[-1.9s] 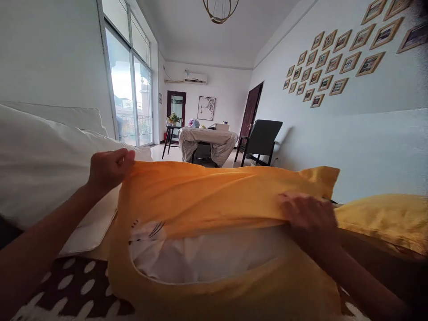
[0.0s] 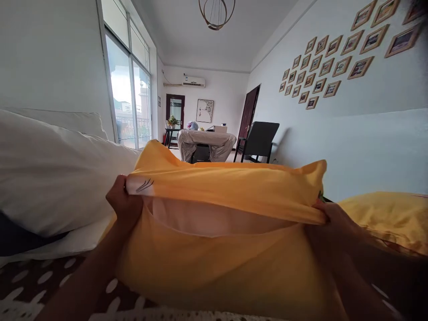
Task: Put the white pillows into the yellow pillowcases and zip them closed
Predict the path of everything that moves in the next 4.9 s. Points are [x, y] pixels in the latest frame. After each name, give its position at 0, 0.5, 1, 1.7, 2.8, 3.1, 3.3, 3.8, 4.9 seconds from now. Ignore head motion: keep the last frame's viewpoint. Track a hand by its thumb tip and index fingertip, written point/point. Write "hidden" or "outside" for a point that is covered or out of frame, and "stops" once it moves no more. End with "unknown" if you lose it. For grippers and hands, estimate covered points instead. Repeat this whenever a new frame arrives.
white pillow in yellow pillowcase: [221, 232] [213, 257] [212, 255] [217, 235] [214, 233] [217, 243] [216, 237] [208, 238] [213, 203]
left hand: [138, 186]/[134, 191] [164, 210]/[165, 213] [187, 224]/[177, 232] [192, 202]/[186, 207] [227, 202]/[218, 212] [180, 171]/[174, 183] [169, 169]/[164, 180] [163, 173]/[159, 182] [155, 208]/[157, 212]

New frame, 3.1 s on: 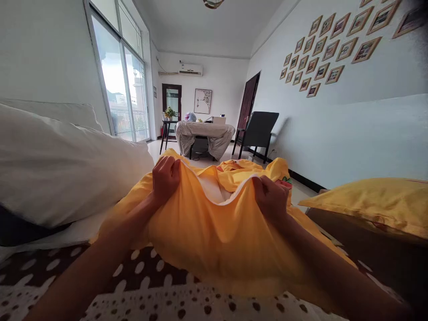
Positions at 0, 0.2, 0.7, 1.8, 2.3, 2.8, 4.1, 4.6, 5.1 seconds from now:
white pillow in yellow pillowcase: [215, 227] [214, 222] [207, 223] [211, 191] [208, 195] [211, 207] hidden [253, 165] [242, 159]
left hand: [177, 160]/[172, 172] [166, 159]/[162, 170] [160, 163]/[157, 172] [155, 198]/[157, 201] [158, 213]/[155, 217] [132, 189]/[128, 180] unknown
right hand: [256, 176]/[264, 192] [260, 175]/[268, 190] [246, 179]/[251, 191] [248, 205]/[249, 209] [245, 223]/[248, 226] [318, 202]/[304, 188] unknown

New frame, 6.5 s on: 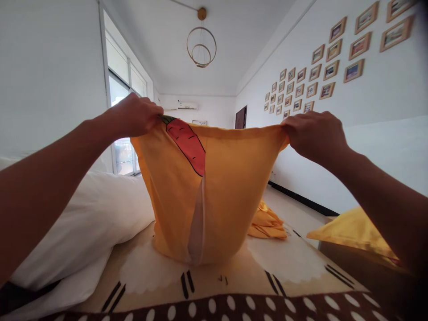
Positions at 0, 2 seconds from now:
white pillow in yellow pillowcase: [206, 189] [190, 176]
left hand: [156, 121]/[151, 124] [114, 99]/[116, 100]
right hand: [288, 129]/[282, 132] [272, 69]/[269, 81]

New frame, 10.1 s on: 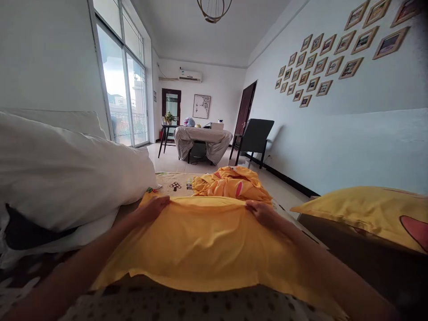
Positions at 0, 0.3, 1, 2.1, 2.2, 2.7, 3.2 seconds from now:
white pillow in yellow pillowcase: [207, 241] [207, 205] [200, 222] [211, 243] [213, 242] [201, 251] [202, 241]
left hand: [168, 201]/[164, 208] [163, 169]/[159, 175] [169, 170]/[170, 172] [181, 214]/[168, 224] [180, 213]/[167, 223] [153, 232]/[144, 238] [166, 206]/[154, 220]
right hand: [247, 207]/[249, 214] [262, 195]/[264, 200] [257, 208]/[262, 217] [239, 222]/[247, 230] [240, 222]/[248, 228] [272, 217]/[272, 230] [244, 220]/[242, 221]

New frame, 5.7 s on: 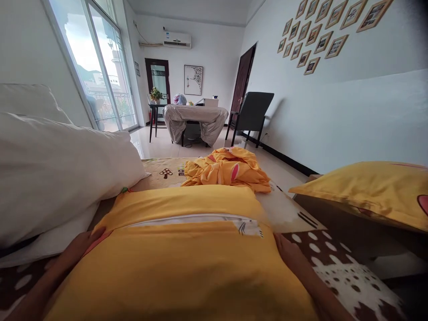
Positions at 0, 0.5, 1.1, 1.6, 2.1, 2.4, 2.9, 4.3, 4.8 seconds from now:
white pillow in yellow pillowcase: [184, 250] [184, 247] [184, 244] [173, 236] [176, 226] [176, 223] [176, 227] [183, 234] [185, 234]

